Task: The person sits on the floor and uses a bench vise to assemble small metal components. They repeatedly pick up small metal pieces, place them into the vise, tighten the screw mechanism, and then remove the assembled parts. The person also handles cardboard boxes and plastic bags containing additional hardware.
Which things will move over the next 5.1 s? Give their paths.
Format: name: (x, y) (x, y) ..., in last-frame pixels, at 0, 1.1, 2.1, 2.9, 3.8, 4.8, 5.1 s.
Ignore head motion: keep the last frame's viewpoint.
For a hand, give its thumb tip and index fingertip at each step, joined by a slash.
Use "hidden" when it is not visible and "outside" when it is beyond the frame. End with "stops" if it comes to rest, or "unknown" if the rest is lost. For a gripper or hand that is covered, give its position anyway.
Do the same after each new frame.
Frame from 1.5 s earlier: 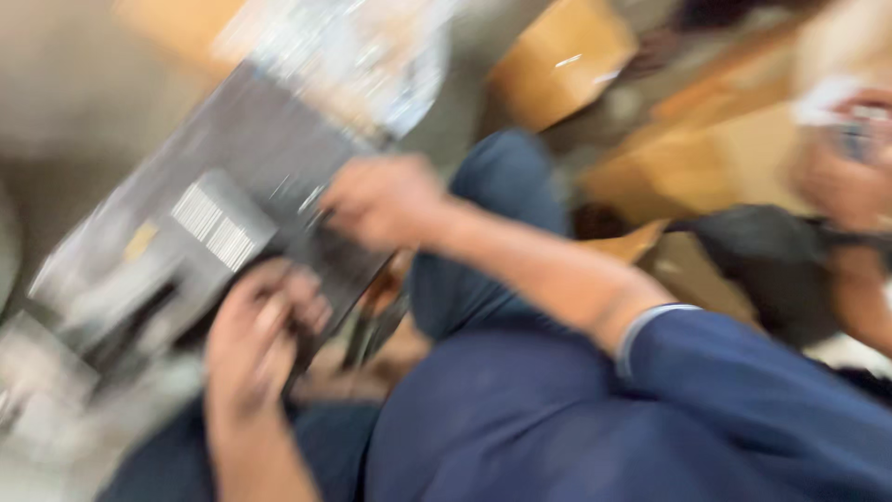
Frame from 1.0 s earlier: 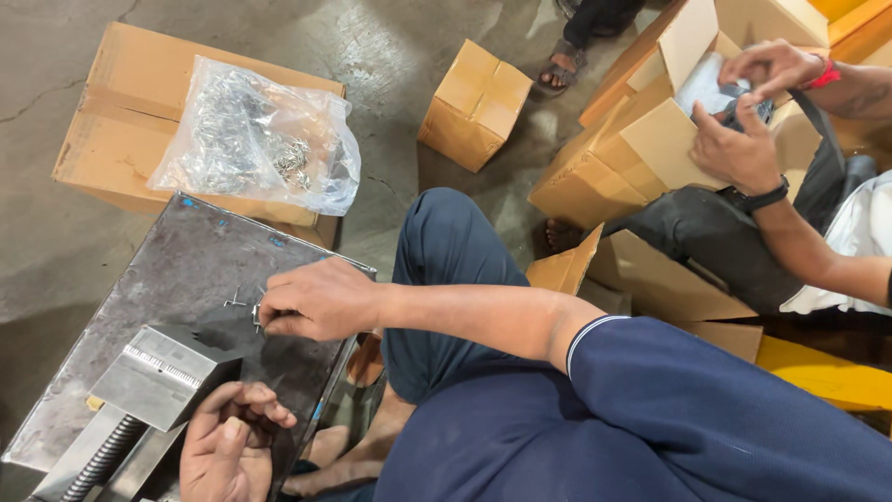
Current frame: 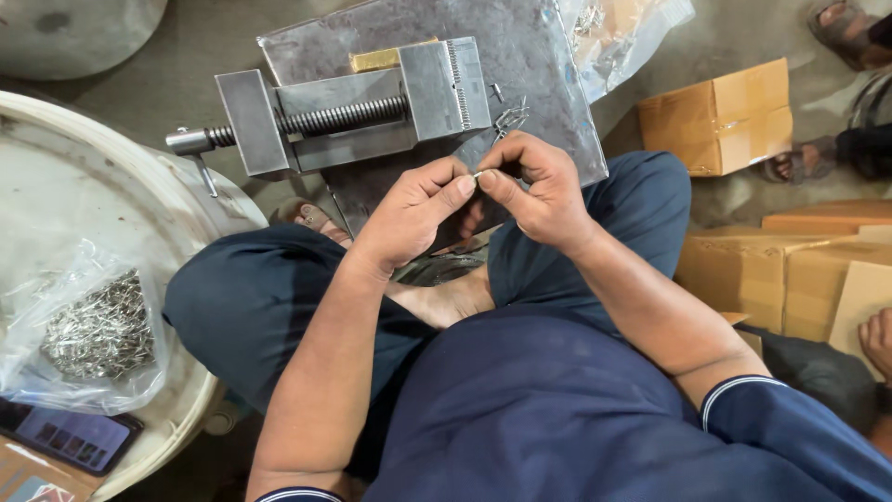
small metal pin: (477, 176) (507, 122) (473, 129) (468, 116) (462, 117) hidden hidden
left hand: (470, 179)/(474, 198) (312, 166)/(391, 153) (421, 147)/(478, 136) (422, 144)/(480, 134) (425, 147)/(482, 133) (453, 176)/(468, 171) (449, 178)/(463, 171)
right hand: (485, 178)/(489, 172) (522, 115)/(512, 114) (485, 126)/(498, 122) (478, 117)/(488, 111) (473, 123)/(478, 114) (467, 128)/(474, 93) (463, 125)/(475, 74)

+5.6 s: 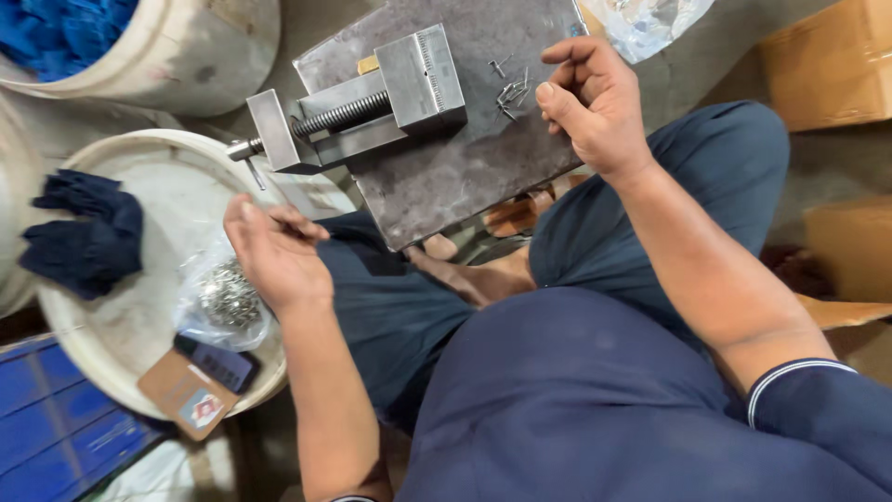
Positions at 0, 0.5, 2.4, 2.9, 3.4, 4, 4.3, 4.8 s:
brass bar: (367, 64) (367, 64) (367, 64) (367, 64) (367, 64) (367, 64) (397, 45) (436, 12)
left hand: (256, 203)/(259, 187) (222, 117)/(221, 95) unknown
right hand: (537, 91)/(545, 58) (535, 105)/(537, 89) (349, 90)/(334, 3) (366, 59)/(349, 10) (361, 161)/(341, 34) outside (340, 74)/(326, 69) (432, 35)/(415, 17)

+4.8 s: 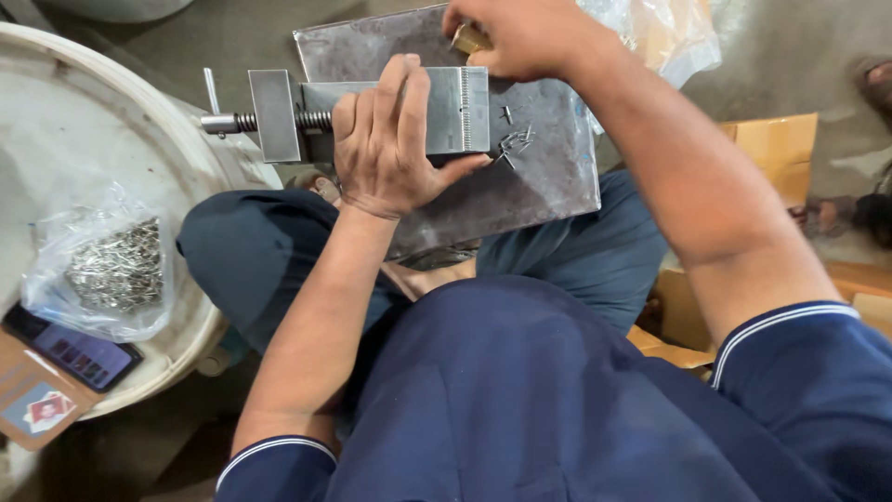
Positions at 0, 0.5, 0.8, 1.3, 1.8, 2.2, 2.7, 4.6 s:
brass bar: (470, 39) (512, 52) (483, 68) (477, 97) hidden hidden hidden (500, 87)
right hand: (462, 61)/(446, 34) outside/(517, 17) outside/(490, 42) (493, 23)/(486, 82) (541, 63)/(518, 119) (505, 69)/(497, 122) (487, 113)/(503, 146) (518, 43)/(506, 95)

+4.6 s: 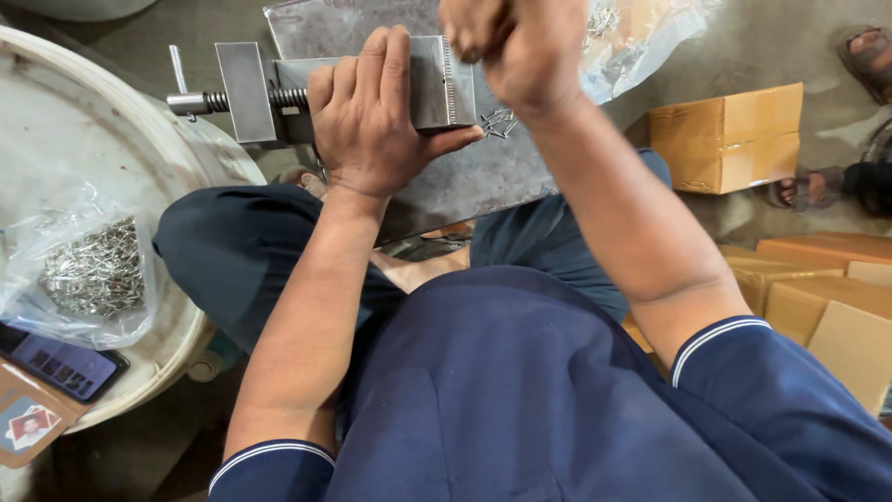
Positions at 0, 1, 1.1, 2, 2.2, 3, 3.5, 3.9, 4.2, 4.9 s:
brass bar: (474, 45) hidden hidden (371, 45) stops
left hand: (483, 138)/(392, 29) (481, 130)/(397, 23) (479, 128)/(395, 20) (158, 29)/(199, 73) (155, 29)/(189, 82) (160, 31)/(173, 26) (174, 118)/(109, 81) (174, 61)/(161, 38) (163, 100)/(100, 69) (372, 109)/(461, 127)

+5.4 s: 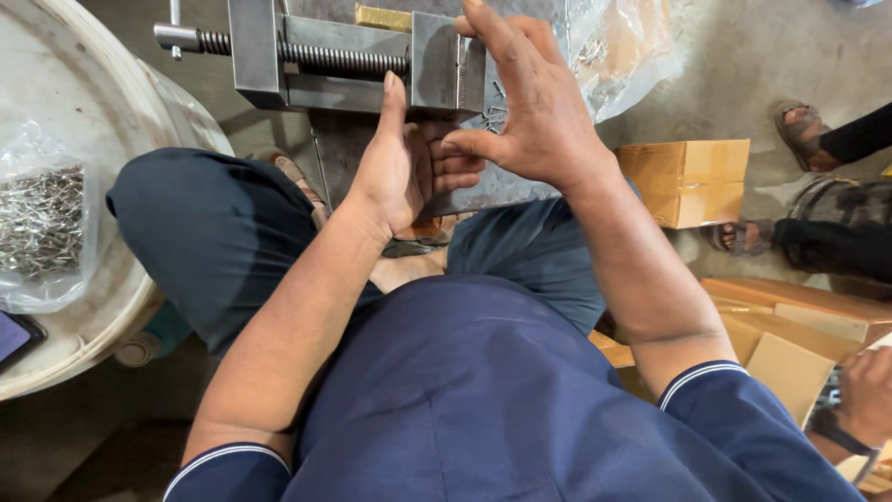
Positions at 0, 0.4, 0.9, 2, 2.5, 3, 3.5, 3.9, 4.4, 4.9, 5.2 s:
bunch of small metal pins: (460, 63) (460, 65) (440, 141) (429, 150) (425, 157) (436, 175) (21, 239) hidden hidden hidden hidden
left hand: (382, 80)/(475, 129) (384, 75)/(477, 130) (378, 71)/(469, 123) (389, 110)/(452, 131) (429, 121)/(439, 131) (439, 137)/(446, 151) (15, 190)/(33, 201) outside outside outside outside
right hand: (450, 146)/(482, 10) (447, 141)/(476, 12) (449, 181)/(476, 72) (507, 138)/(513, 116) (499, 141)/(504, 123) (507, 136)/(512, 120) (518, 125)/(523, 107) (506, 123)/(513, 107) (506, 128)/(513, 113) (523, 126)/(519, 114) (498, 121)/(503, 108)

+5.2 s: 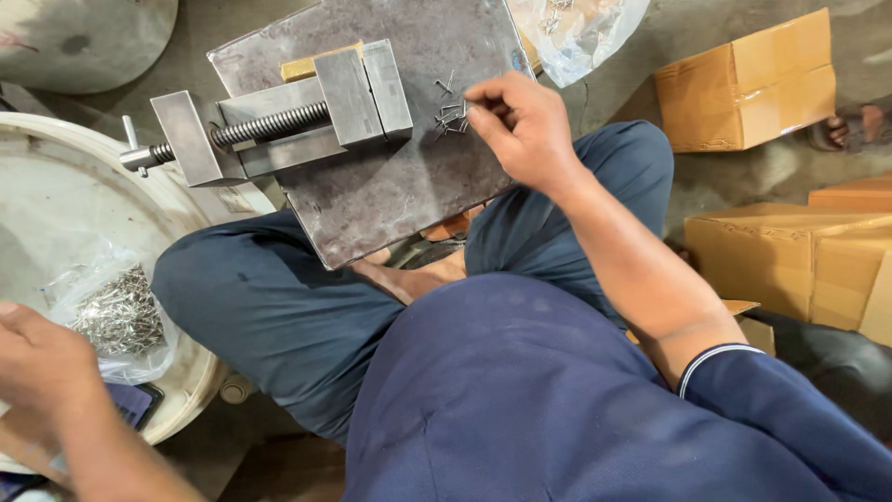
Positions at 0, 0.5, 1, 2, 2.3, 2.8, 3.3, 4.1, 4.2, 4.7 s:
small metal pin: hidden hidden hidden (450, 72) (447, 80) (442, 79) (444, 82) (467, 95) (462, 105) (408, 130)
right hand: (473, 111)/(473, 96) (399, 93)/(406, 66) (412, 92)/(424, 84) (450, 60)/(444, 41) (452, 85)/(448, 64) (441, 76)/(452, 72) (446, 76)/(454, 66) (465, 72)/(467, 83) (462, 88)/(462, 97) (424, 140)/(416, 142)

